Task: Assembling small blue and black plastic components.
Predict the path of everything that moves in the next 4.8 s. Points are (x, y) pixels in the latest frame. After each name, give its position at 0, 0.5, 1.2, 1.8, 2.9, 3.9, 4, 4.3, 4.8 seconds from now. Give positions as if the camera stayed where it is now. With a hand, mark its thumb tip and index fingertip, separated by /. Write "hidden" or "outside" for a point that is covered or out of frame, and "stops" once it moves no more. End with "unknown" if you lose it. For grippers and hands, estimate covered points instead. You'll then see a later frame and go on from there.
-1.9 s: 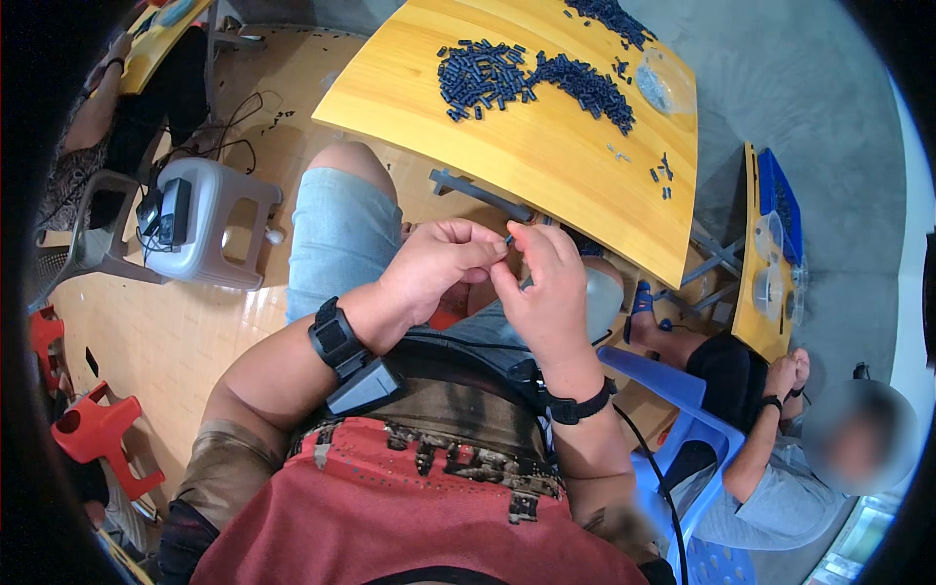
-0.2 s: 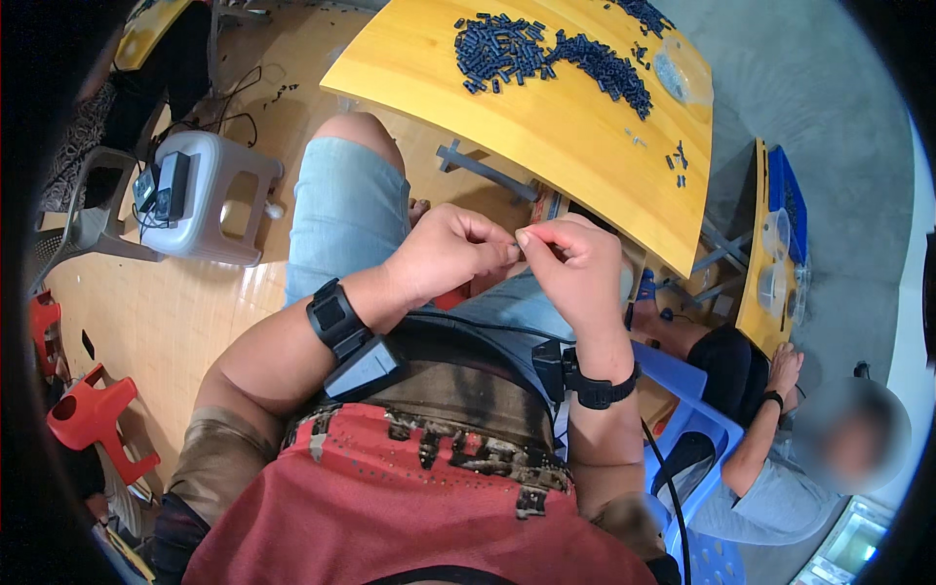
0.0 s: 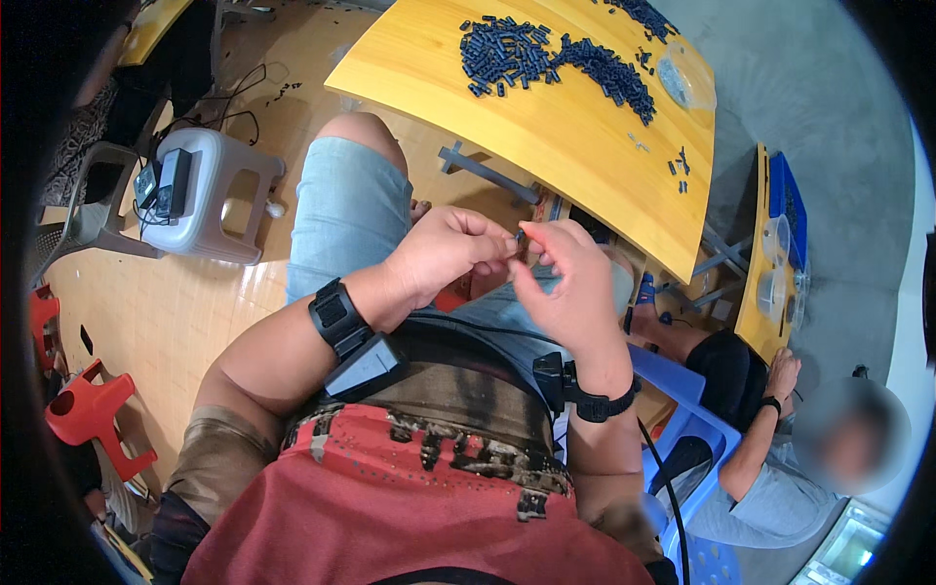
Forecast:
small dark blue plastic component: (521, 241) (518, 249) (533, 215) (543, 196) (544, 198) (535, 225) (535, 234) (609, 254) hidden
left hand: (513, 247)/(514, 257) (512, 249)/(513, 258) (524, 222)/(527, 232) (533, 198)/(536, 208) (533, 195)/(541, 205) (526, 209)/(532, 228) (524, 208)/(529, 236) (495, 221)/(504, 242) (483, 232)/(491, 244)
right hand: (521, 266)/(530, 238) (514, 265)/(524, 251) (528, 238)/(541, 212) (542, 211)/(561, 193) (546, 211)/(558, 186) (533, 240)/(545, 219) (531, 248)/(546, 229) (596, 263)/(610, 256) (618, 289)/(618, 291)

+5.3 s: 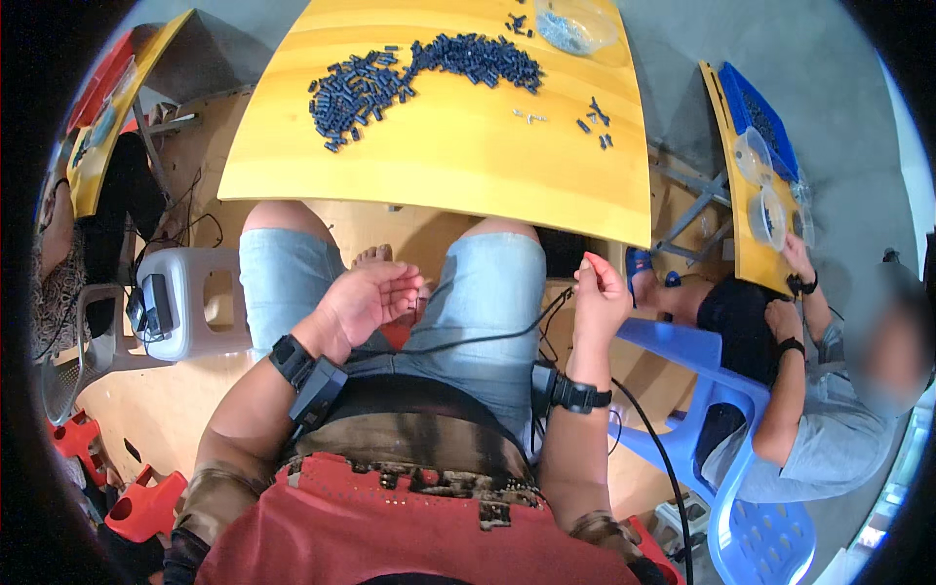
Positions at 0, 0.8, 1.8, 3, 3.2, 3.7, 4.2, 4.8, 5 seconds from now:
small dark blue plastic housing: hidden hidden (443, 139) (427, 242) (422, 245) (423, 246) (413, 242) (421, 245) (423, 247)
left hand: (398, 266)/(411, 274) (344, 206)/(363, 216) (365, 186)/(380, 184) (409, 240)/(425, 237) (401, 235)/(421, 241) (414, 256)/(420, 244) (398, 242)/(403, 241) (398, 244)/(409, 237) (405, 251)/(416, 250)
right hand: (583, 264)/(584, 256) (494, 103)/(498, 102) (447, 150)/(453, 143) (430, 261)/(430, 232) (430, 265)/(432, 239) (432, 270)/(432, 243) (419, 272)/(426, 243) (427, 261)/(432, 248) (432, 260)/(434, 249)

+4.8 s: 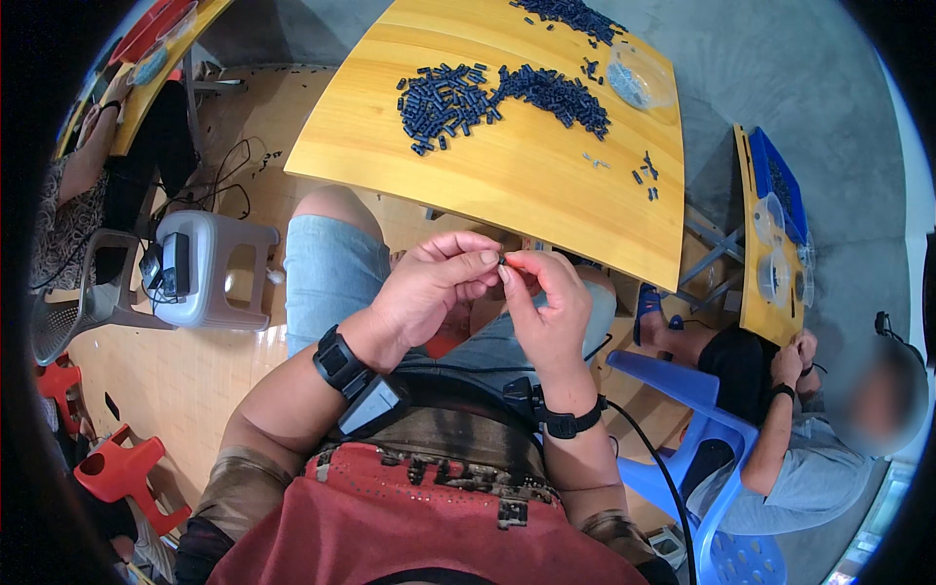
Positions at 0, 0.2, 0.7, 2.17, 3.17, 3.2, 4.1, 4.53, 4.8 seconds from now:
small dark blue plastic housing: (502, 260) (504, 263) (498, 269) (489, 161) (488, 158) (489, 158) (489, 157) (486, 160) (495, 170)
tiny metal spring: hidden hidden hidden hidden (567, 184) (567, 184) (565, 191) (564, 194) (555, 198)
left hand: (481, 256)/(489, 251) (486, 263)/(494, 264) (488, 271)/(497, 276) (479, 164)/(484, 163) (478, 164)/(484, 161) (478, 163)/(485, 161) (480, 164)/(487, 161) (477, 167)/(483, 165) (483, 175)/(489, 172)
right hand: (506, 276)/(514, 265) (510, 276)/(515, 266) (508, 279)/(509, 272) (593, 165)/(595, 164) (576, 200)/(577, 193) (576, 200)/(578, 194) (563, 197)/(566, 194) (562, 199)/(567, 197) (560, 204)/(558, 195)

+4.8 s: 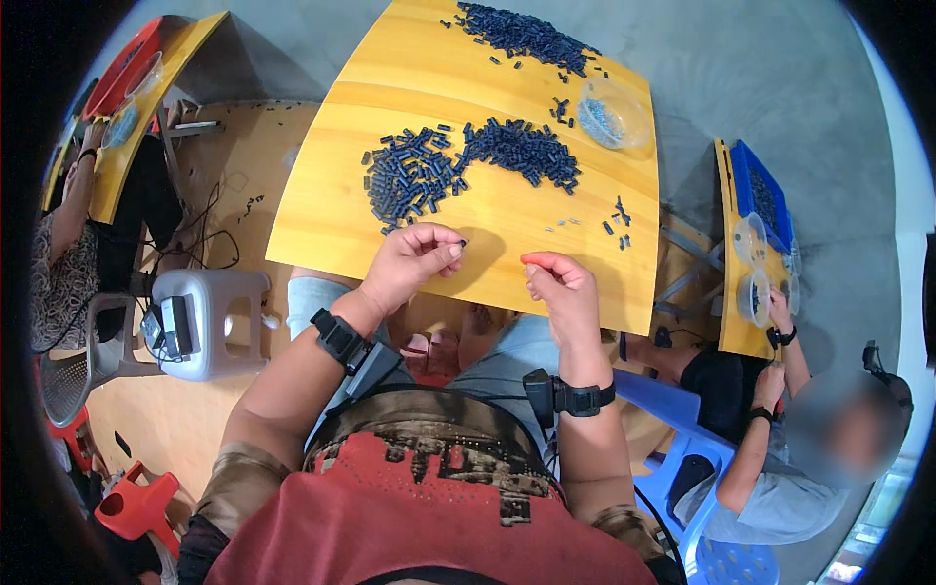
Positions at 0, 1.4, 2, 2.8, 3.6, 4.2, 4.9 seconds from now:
small dark blue plastic housing: (462, 244) (488, 283) (486, 282) (482, 289) (483, 286) (462, 247) (463, 254)
tiny metal spring: (524, 263) (491, 287) (490, 286) (484, 292) (473, 267) (464, 249) (468, 256)
left hand: (451, 251)/(457, 245) (480, 287)/(486, 286) (474, 283)/(480, 286) (474, 287)/(479, 297) (473, 286)/(479, 291) (452, 251)/(457, 256) (458, 261)/(461, 264)
right hand: (528, 271)/(525, 261) (493, 301)/(493, 281) (482, 302)/(491, 278) (481, 304)/(487, 287) (481, 303)/(486, 282) (566, 191)/(568, 186) (555, 184)/(559, 183)

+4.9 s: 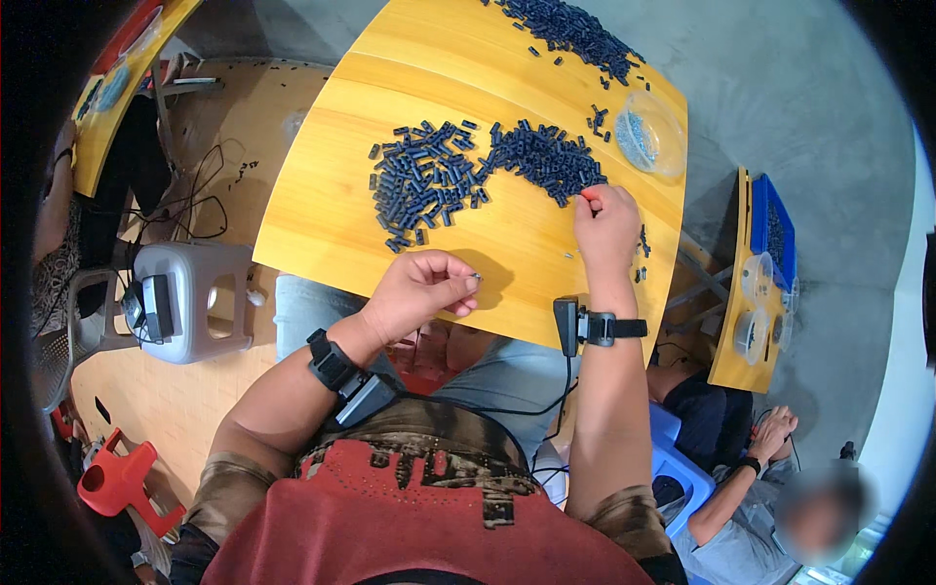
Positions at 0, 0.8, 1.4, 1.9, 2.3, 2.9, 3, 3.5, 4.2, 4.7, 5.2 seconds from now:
small dark blue plastic housing: (475, 276) (469, 275) (486, 336) (485, 343) (486, 355) (485, 363) (485, 366) (485, 374) (482, 387) (482, 387) (479, 340)
tiny metal spring: (480, 278) (474, 277) (490, 338) (489, 343) hidden hidden hidden hidden hidden hidden hidden
small black plastic insert: hidden (527, 308) (496, 343) (498, 343) (496, 353) (492, 366) (490, 369) (493, 373) (485, 387) (486, 386) hidden
left hand: (469, 284)/(471, 285) (460, 281)/(464, 282) (478, 341)/(482, 338) (478, 349)/(480, 345) (480, 364)/(483, 360) (477, 368)/(483, 367) (475, 369)/(481, 369) (475, 371)/(480, 378) (474, 384)/(481, 386) (472, 386)/(479, 385) (467, 346)/(473, 351)
right hand: (581, 203)/(585, 204) (528, 315)/(532, 310) (496, 355)/(502, 347) (507, 351)/(505, 342) (506, 357)/(505, 351) (507, 372)/(503, 366) (505, 375)/(501, 369) (506, 377)/(504, 371) (502, 396)/(493, 391) (496, 394)/(484, 386) (478, 368)/(488, 339)

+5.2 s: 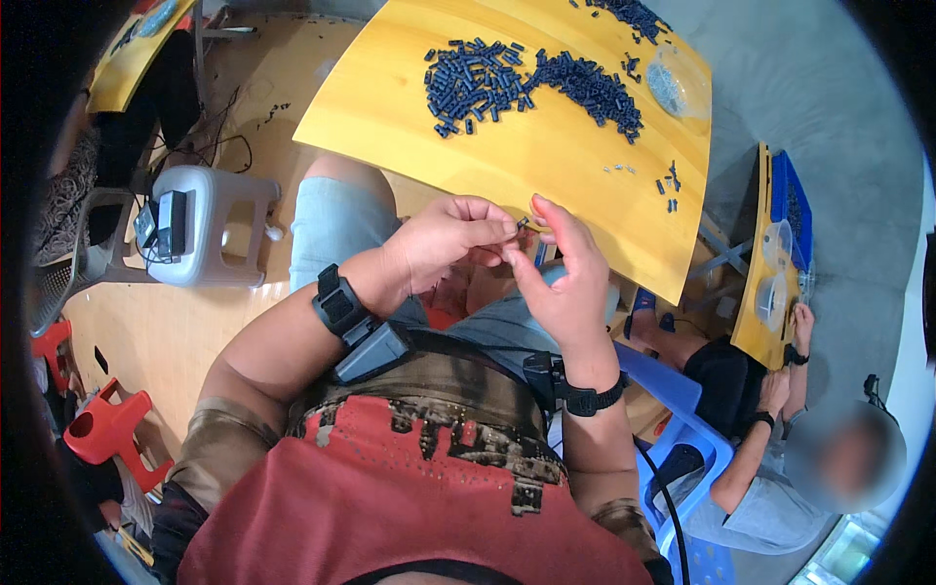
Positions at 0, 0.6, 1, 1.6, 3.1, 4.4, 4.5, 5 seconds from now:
small dark blue plastic housing: (522, 224) (516, 238) (515, 247) (520, 228) (520, 231) hidden hidden hidden
left hand: (510, 227)/(514, 238) (512, 240)/(513, 250) (505, 245)/(510, 254) (511, 231)/(518, 240) (509, 229)/(520, 236) (520, 274)/(526, 283) (526, 274)/(532, 285) (485, 200)/(497, 213)
right hand: (520, 249)/(534, 214) (510, 260)/(521, 227) (506, 264)/(517, 233) (515, 253)/(530, 236) (525, 239)/(534, 210) (614, 315)/(617, 309) (626, 306)/(627, 301) (571, 137)/(573, 132)

